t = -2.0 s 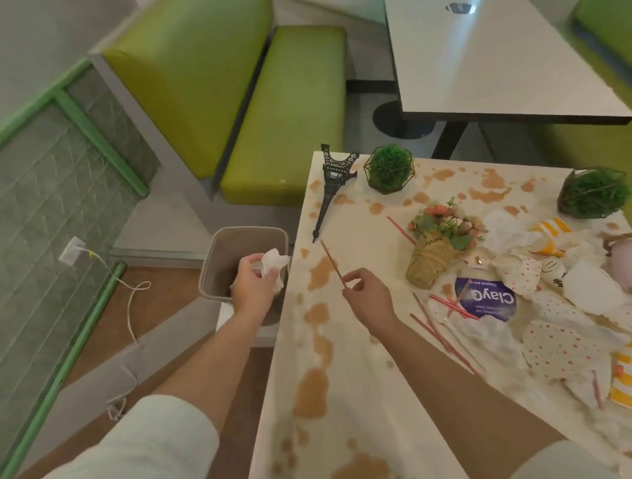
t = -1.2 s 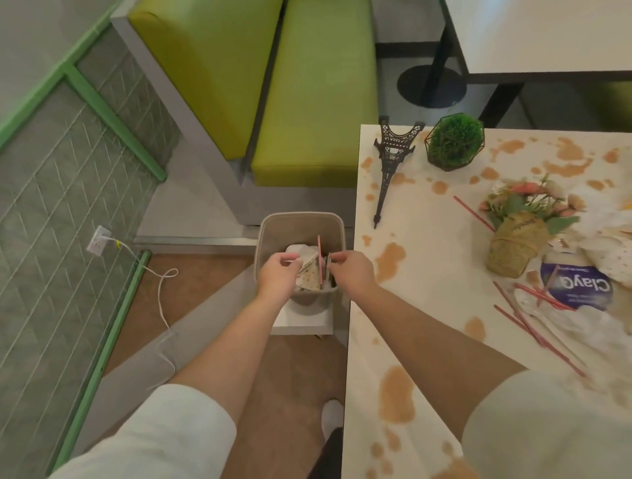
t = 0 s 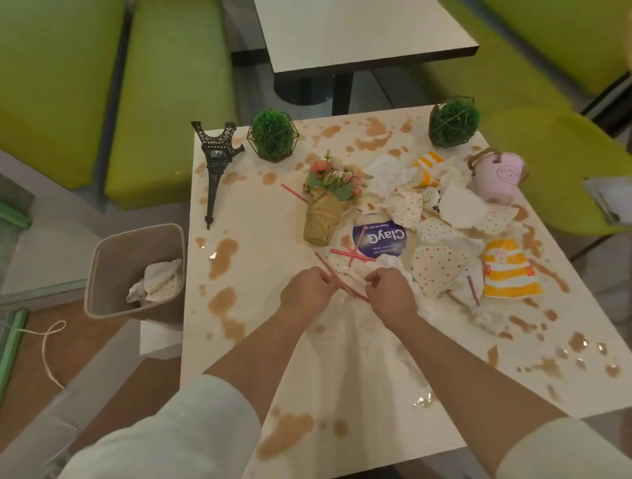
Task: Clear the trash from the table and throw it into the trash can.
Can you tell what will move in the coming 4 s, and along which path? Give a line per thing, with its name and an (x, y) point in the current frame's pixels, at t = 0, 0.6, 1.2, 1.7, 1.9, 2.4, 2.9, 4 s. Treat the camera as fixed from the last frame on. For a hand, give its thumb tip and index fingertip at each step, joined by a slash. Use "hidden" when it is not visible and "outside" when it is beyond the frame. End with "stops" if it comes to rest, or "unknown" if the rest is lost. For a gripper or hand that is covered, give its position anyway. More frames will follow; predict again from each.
thin red straw: (332, 272) (330, 273) (329, 275) (319, 280) (317, 280) (319, 273) (198, 253) hidden
clear plastic spoon: (346, 277) (360, 275) (355, 269) (328, 266) (330, 264) (335, 263) (239, 248) hidden
left hand: (340, 278)/(331, 284) (346, 278)/(328, 283) (339, 277)/(325, 294) (324, 280)/(313, 288) (333, 287)/(310, 289) (331, 283)/(318, 295) (207, 265)/(207, 262) (145, 270)/(147, 273)
right hand: (372, 284)/(367, 279) (380, 289)/(374, 284) (371, 286)/(367, 278) (342, 282)/(341, 275) (348, 282)/(344, 276) (347, 284)/(346, 277) (255, 274)/(257, 267) (170, 263)/(173, 268)

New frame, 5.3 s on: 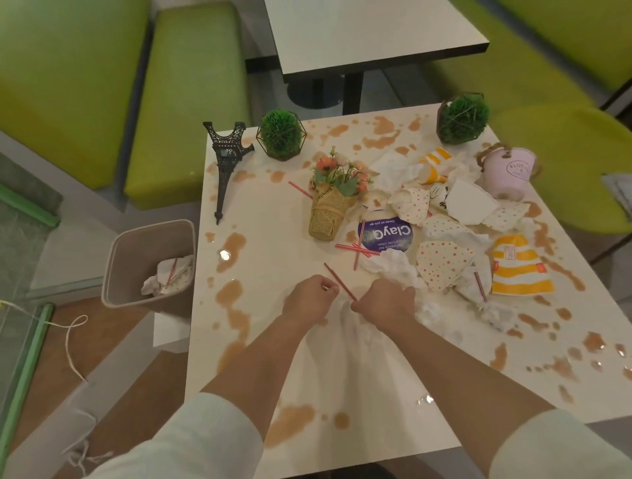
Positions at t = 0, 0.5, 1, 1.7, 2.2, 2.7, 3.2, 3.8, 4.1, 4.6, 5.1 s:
thin red straw: (341, 281) (336, 275) (321, 271) (238, 262) (140, 264) (140, 269) hidden hidden hidden hidden hidden
thin red straw: hidden (350, 282) (348, 281) (274, 252) (165, 241) (156, 260) hidden hidden hidden hidden hidden
crumpled white tissue: (355, 324) (355, 324) (355, 324) (355, 324) (355, 324) (355, 324) (355, 324) (355, 324) (355, 324) (378, 328) (300, 284)
small white tissue scrap: hidden hidden hidden hidden hidden hidden (413, 346) (413, 346) (413, 346) (409, 337) (359, 281)
left hand: (338, 285)/(336, 289) (343, 278)/(338, 296) (319, 270)/(322, 270) (236, 257)/(241, 255) (145, 268)/(146, 259) (131, 263)/(137, 268) (199, 264)/(201, 271) (352, 329)/(356, 324) (373, 343)/(390, 311) (371, 327)/(371, 314) (312, 278)/(301, 285)
right hand: (354, 298)/(370, 307) (349, 292)/(363, 311) (359, 293)/(364, 306) (278, 268)/(278, 257) (164, 248)/(169, 248) (163, 253)/(164, 247) (229, 267)/(222, 262) (400, 336)/(385, 325) (433, 362)/(420, 333) (419, 343)/(407, 324) (359, 280)/(354, 274)

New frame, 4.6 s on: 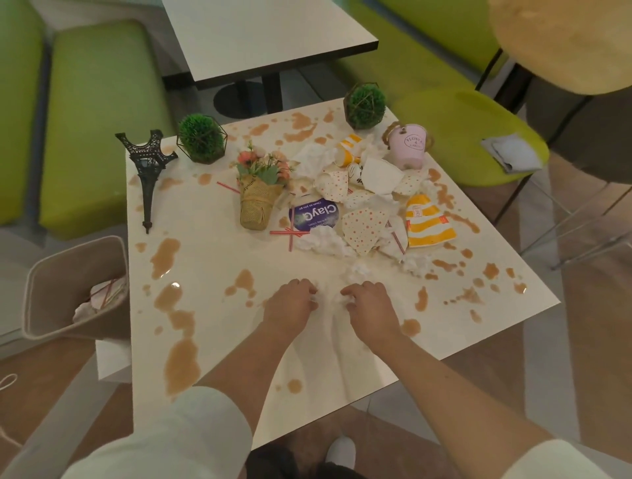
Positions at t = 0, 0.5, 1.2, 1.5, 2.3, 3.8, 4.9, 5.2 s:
crumpled white tissue: (318, 298) (235, 269) (83, 276) (80, 297) hidden hidden hidden hidden
small white tissue scrap: (346, 299) (290, 256) (112, 255) (77, 270) hidden hidden hidden hidden
crumpled white tissue: (357, 272) (357, 272) (357, 272) (357, 272) (357, 272) (324, 273) (118, 272) (77, 281)
small white tissue wad: (367, 289) (367, 289) (367, 289) (367, 289) (367, 289) hidden (147, 247) (86, 251)
left hand: (313, 299)/(312, 288) (245, 261)/(236, 270) (74, 279)/(82, 264) (55, 285)/(57, 281) (146, 265)/(153, 265) (317, 270)/(325, 279) (114, 276)/(104, 267) (69, 281)/(63, 275)
right hand: (355, 302)/(343, 288) (289, 255)/(285, 252) (114, 251)/(124, 249) (78, 265)/(84, 262) (188, 258)/(175, 255) (358, 280)/(348, 268) (152, 251)/(150, 240) (92, 250)/(97, 246)

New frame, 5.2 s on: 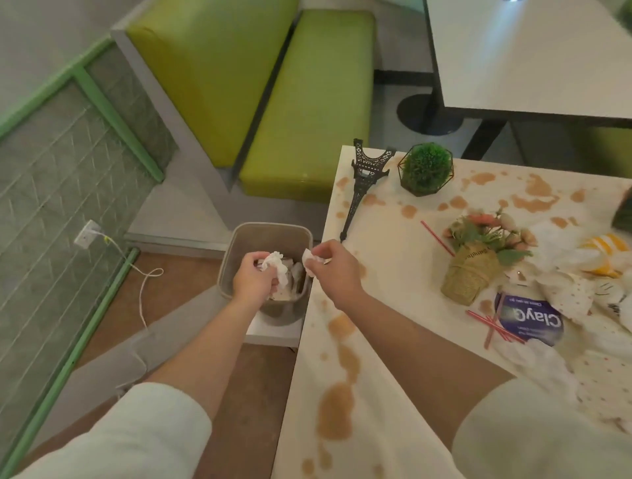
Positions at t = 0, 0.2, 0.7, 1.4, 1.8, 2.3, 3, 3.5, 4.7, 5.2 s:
small white tissue wad: (312, 260) (295, 250) hidden hidden hidden hidden hidden hidden hidden hidden
large crumpled white napkin: (541, 365) (541, 365) (541, 365) (541, 365) (541, 365) (515, 349) (486, 334) (449, 317) (274, 274) hidden
bright red striped straw: (495, 327) (495, 327) (495, 327) (495, 327) (495, 327) (523, 344) (492, 322) (479, 320) (298, 261) (288, 280)
left hand: (272, 266)/(269, 257) (264, 267)/(265, 262) (288, 253)/(290, 257) (462, 309)/(457, 310) (509, 342)/(497, 340) (518, 332)/(511, 328) (477, 313)/(483, 326) (458, 309)/(453, 310) (264, 259)/(248, 256) (286, 256)/(290, 258)
right hand: (310, 255)/(314, 253) (292, 247)/(296, 244) (327, 256)/(322, 253) (519, 330)/(507, 334) (553, 378)/(539, 350) (525, 358)/(543, 352) (503, 328)/(505, 327) (510, 329)/(498, 321) (296, 259)/(298, 258) (310, 262)/(311, 263)

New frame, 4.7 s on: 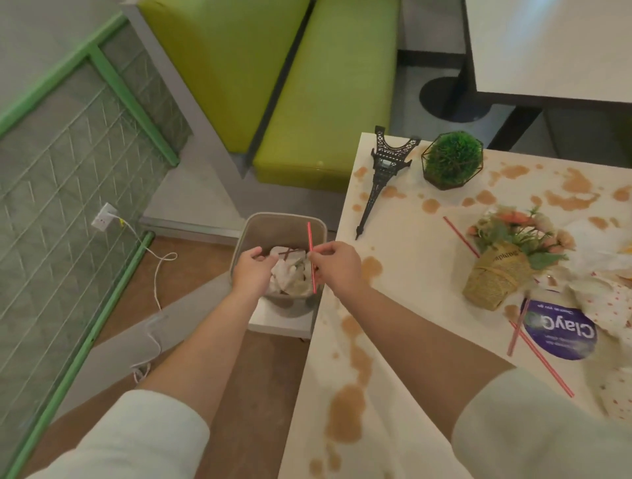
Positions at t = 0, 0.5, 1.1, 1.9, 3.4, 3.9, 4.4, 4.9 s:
bright red striped straw: (312, 257) (301, 276) hidden hidden hidden hidden hidden hidden
bright red striped straw: (541, 358) (541, 358) (541, 358) (544, 348) (364, 269) (294, 250) hidden hidden
thin red straw: (518, 327) (518, 327) (518, 326) (518, 325) (305, 252) (276, 265) hidden hidden
left hand: (276, 252)/(260, 248) (299, 250)/(304, 253) (467, 303)/(463, 304) (518, 342)/(510, 351) (312, 273)/(314, 262) (260, 256)/(262, 257) (310, 252)/(312, 256) (486, 323)/(481, 326)
right hand: (310, 254)/(312, 253) (324, 258)/(325, 259) (514, 309)/(503, 321) (551, 374)/(565, 386) (364, 272)/(364, 271) (296, 244)/(295, 239) (335, 255)/(336, 261) (531, 343)/(522, 347)

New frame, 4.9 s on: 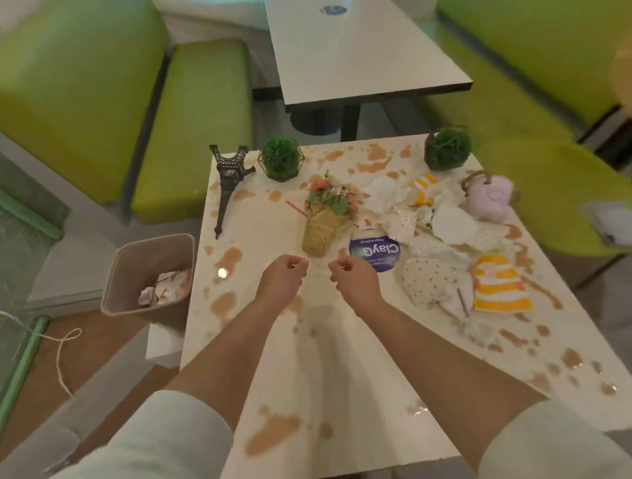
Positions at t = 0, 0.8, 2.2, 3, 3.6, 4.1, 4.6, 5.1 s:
polka-dot paper wrapper piece: (428, 281) (428, 281) (428, 281) (418, 282) (298, 250) (139, 269) (127, 285) (124, 290)
small white tissue piece: hidden hidden (473, 247) (468, 267) (344, 267) (183, 268) (149, 252) hidden
left hand: (304, 259)/(305, 264) (427, 268)/(407, 254) (430, 243)/(427, 246) (421, 282)/(395, 267) (289, 248)/(278, 242) (137, 267)/(126, 266) (119, 276)/(120, 274) (175, 264)/(182, 267)
right hand: (333, 261)/(329, 266) (462, 265)/(478, 250) (472, 254)/(478, 251) (470, 256)/(467, 261) (342, 255)/(345, 261) (177, 270)/(190, 260) (149, 256)/(152, 254) (211, 266)/(208, 264)

